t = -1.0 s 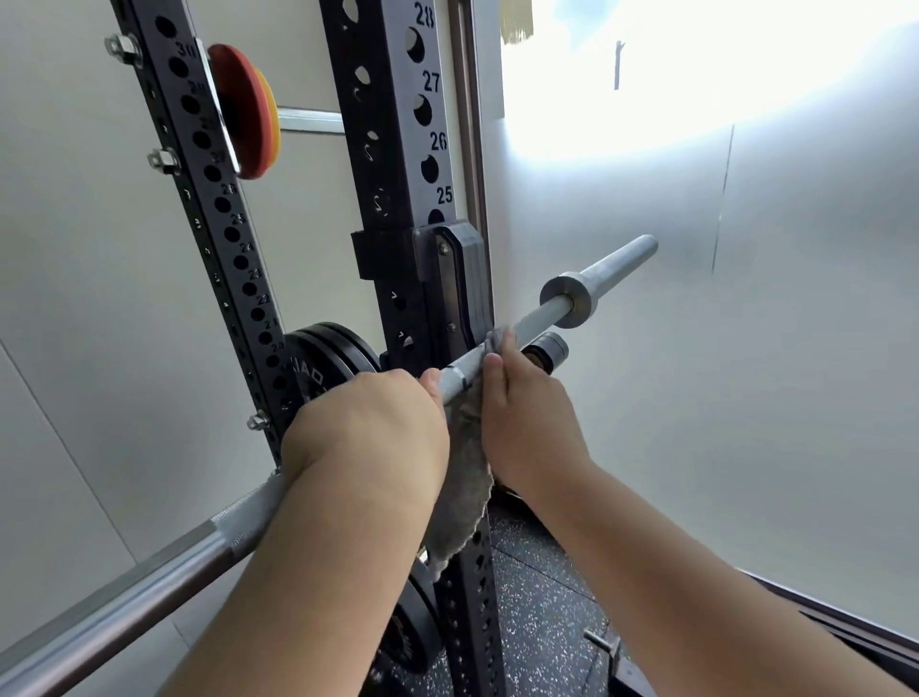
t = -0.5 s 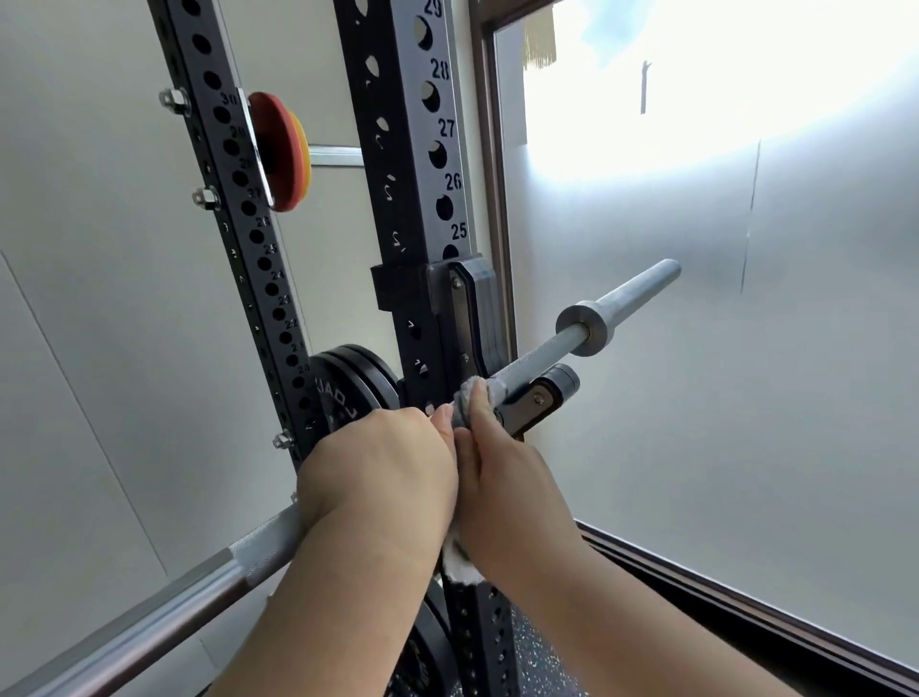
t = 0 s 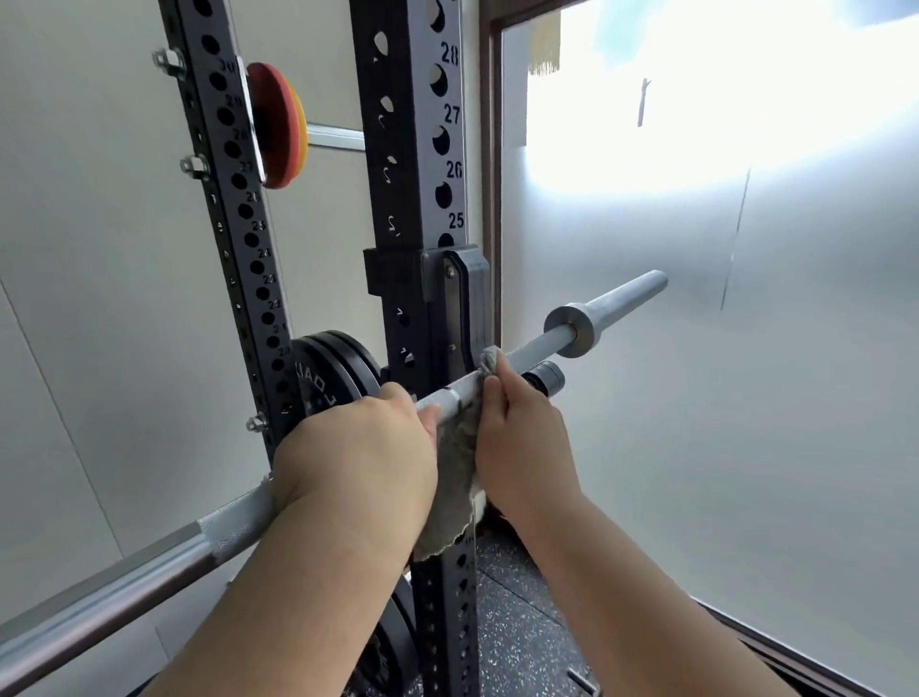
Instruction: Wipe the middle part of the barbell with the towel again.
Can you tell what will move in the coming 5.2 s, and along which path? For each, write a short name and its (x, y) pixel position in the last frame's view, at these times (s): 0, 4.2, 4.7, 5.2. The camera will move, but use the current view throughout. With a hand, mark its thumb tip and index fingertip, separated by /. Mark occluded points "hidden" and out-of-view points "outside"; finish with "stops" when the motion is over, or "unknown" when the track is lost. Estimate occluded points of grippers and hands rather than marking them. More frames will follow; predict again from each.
grey towel: (454, 481) (619, 382) (601, 402) (581, 403)
silver barbell: (448, 401) (478, 383) (484, 380) (467, 388)
left hand: (427, 388)/(386, 413) (422, 369)/(417, 426) (446, 357)/(436, 405) (419, 357)/(417, 394)
right hand: (496, 376)/(490, 340) (542, 335)/(508, 343) (550, 341)/(519, 387) (557, 326)/(491, 353)

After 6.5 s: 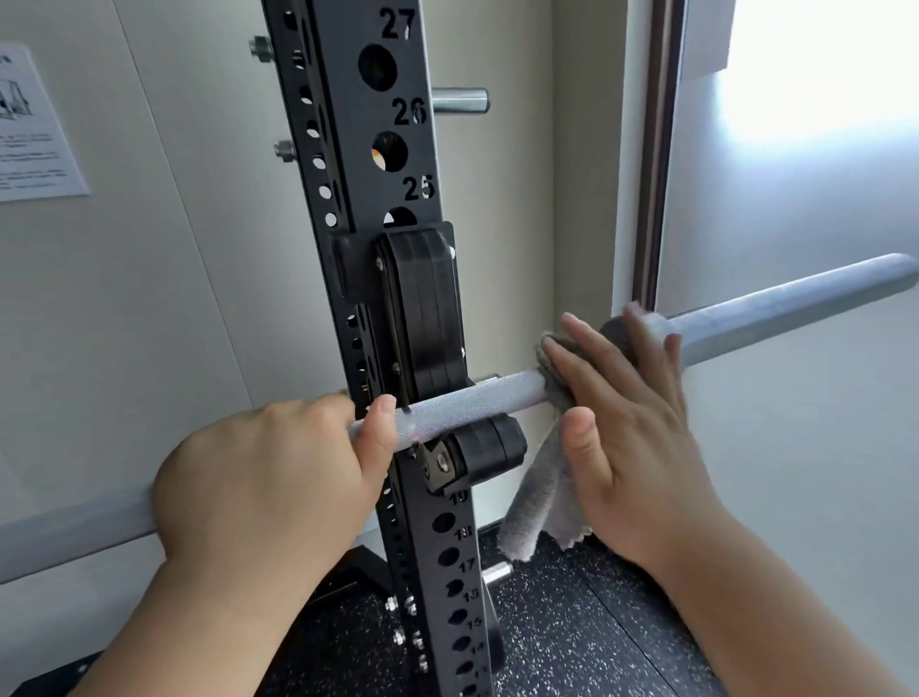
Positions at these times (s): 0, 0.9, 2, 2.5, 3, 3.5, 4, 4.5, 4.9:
grey towel: (546, 489) (558, 419) (559, 442) (582, 530) (567, 481) (586, 534) (571, 537) (543, 510) (581, 504)
left hand: (372, 390)/(319, 464) (365, 390)/(317, 459) (368, 393)/(314, 460) (355, 393)/(314, 458) (356, 396)/(311, 458) (361, 393)/(317, 456) (370, 449)/(339, 413) (389, 396)/(326, 481) (402, 390)/(333, 445)
right hand: (575, 389)/(548, 341) (590, 445)/(583, 350) (579, 389)/(585, 325) (609, 396)/(604, 330) (588, 433)/(603, 352) (606, 396)/(599, 331) (567, 396)/(553, 341) (549, 408)/(538, 342) (598, 373)/(583, 334)

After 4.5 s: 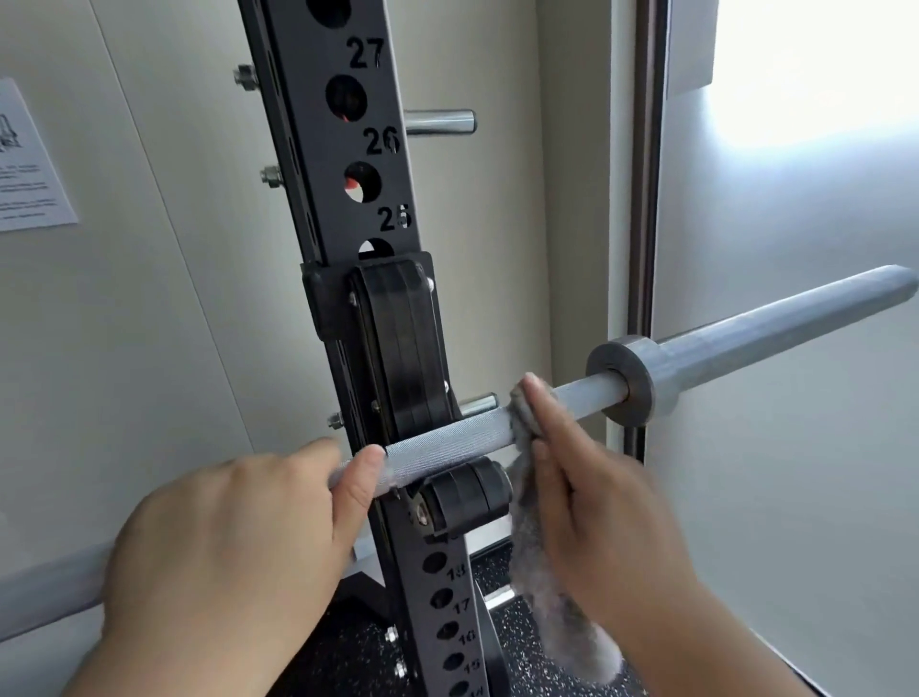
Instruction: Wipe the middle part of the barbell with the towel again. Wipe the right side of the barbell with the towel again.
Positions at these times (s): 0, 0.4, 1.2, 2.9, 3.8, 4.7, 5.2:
grey towel: (534, 560) (576, 550) (608, 559) hidden hidden hidden (519, 552)
silver barbell: (402, 461) (400, 466) (386, 471) hidden hidden hidden (364, 481)
left hand: (365, 441)/(298, 537) (377, 436)/(309, 492) (271, 444)/(200, 547) unknown
right hand: (538, 447)/(525, 375) (590, 406)/(573, 364) (563, 384)/(555, 391) unknown

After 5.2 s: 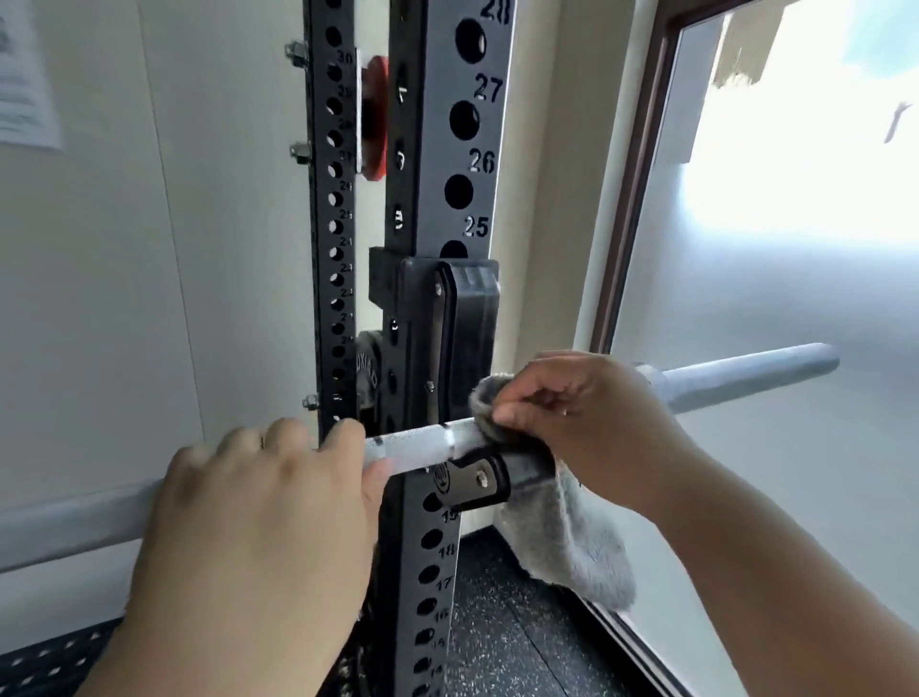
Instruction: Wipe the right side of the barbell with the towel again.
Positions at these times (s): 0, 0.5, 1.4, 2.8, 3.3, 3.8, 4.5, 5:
grey towel: (557, 517) (597, 506) (699, 462) (704, 484) (702, 469) (690, 471) (573, 386) (602, 520)
silver barbell: (442, 443) (511, 427) (520, 424) (580, 415) (569, 416) (525, 423) (553, 426) (480, 432)
left hand: (374, 454)/(322, 492) (511, 417)/(490, 414) (735, 412)/(644, 329) (670, 359)/(635, 374) (673, 359)/(634, 374) (656, 434)/(619, 376) (629, 390)/(598, 443) (466, 408)/(421, 462)
right hand: (494, 418)/(498, 422) (620, 394)/(603, 388) (682, 371)/(655, 357) (684, 397)/(662, 375) (703, 373)/(685, 370) (652, 370)/(633, 372) (605, 368)/(585, 361) (578, 435)/(548, 400)

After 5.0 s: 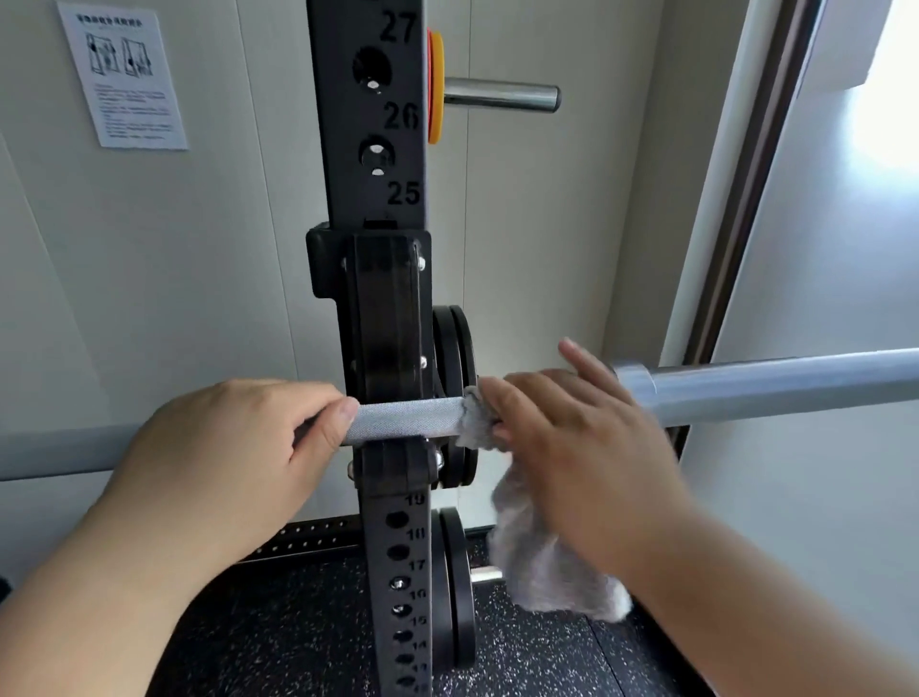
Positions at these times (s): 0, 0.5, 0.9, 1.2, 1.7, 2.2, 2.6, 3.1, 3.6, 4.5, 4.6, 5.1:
grey towel: (531, 539) (567, 538) (498, 532) (523, 534) (500, 512) (534, 531) (505, 528) (538, 550) (523, 539) (510, 563) (526, 563) (514, 583)
left hand: (344, 395)/(308, 445) (344, 384)/(266, 453) (345, 380)/(270, 452) (340, 382)/(269, 451) (336, 383)/(272, 449) (334, 388)/(274, 447) (334, 388)/(278, 449) (333, 385)/(274, 447) (328, 390)/(280, 451) (333, 367)/(251, 442) (328, 368)/(249, 437) (327, 389)/(261, 454)
right hand: (524, 437)/(494, 393) (602, 430)/(567, 393) (566, 424)/(539, 380) (545, 426)/(510, 375) (535, 455)/(523, 402) (569, 404)/(566, 384) (527, 489)/(526, 389) (566, 498)/(576, 406) (540, 484)/(540, 400) (535, 478)/(541, 396) (546, 453)/(549, 389) (528, 434)/(534, 376)

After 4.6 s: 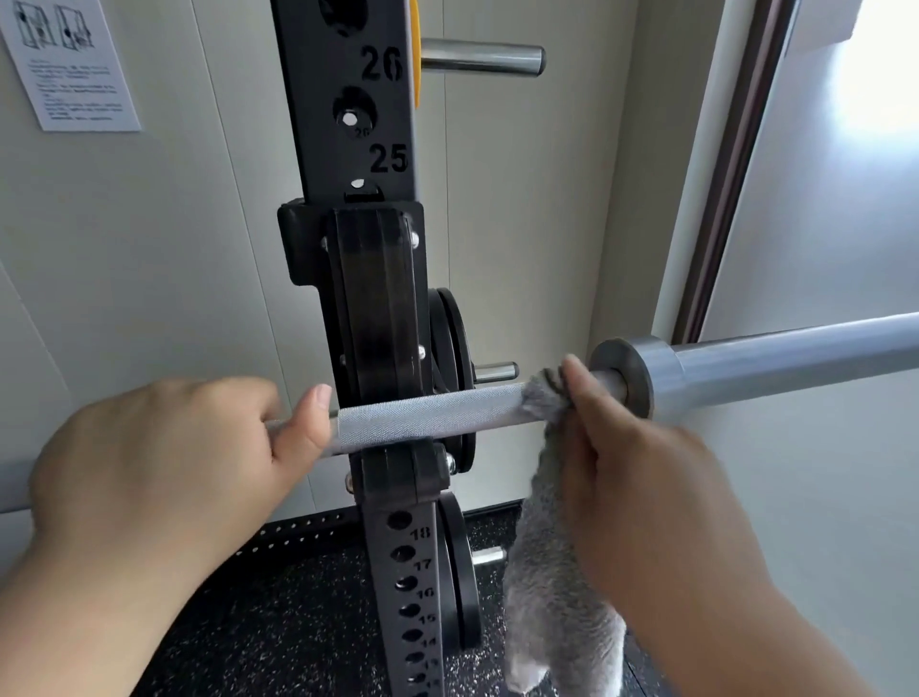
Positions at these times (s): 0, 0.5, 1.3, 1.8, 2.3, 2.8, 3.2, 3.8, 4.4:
grey towel: (549, 568) (538, 593) (543, 602) (555, 573) (572, 538) (575, 536) (549, 568) (517, 555) (523, 586)
silver barbell: (353, 427) (352, 427) (351, 433) (353, 429) (347, 430) (345, 432) (353, 428) (338, 433) (328, 435)
left hand: (314, 367)/(226, 451) (314, 391)/(242, 469) (319, 401)/(206, 466) (320, 409)/(217, 469) (296, 381)/(191, 466) (288, 372)/(193, 461) (288, 381)/(203, 464) (276, 389)/(189, 461) (255, 421)/(192, 475)
right hand: (563, 445)/(562, 375) (543, 427)/(546, 361) (577, 424)/(582, 350) (572, 402)/(565, 350) (609, 430)/(578, 401) (581, 423)/(523, 366) (555, 434)/(479, 380) (570, 443)/(505, 368) (514, 393)/(445, 373)

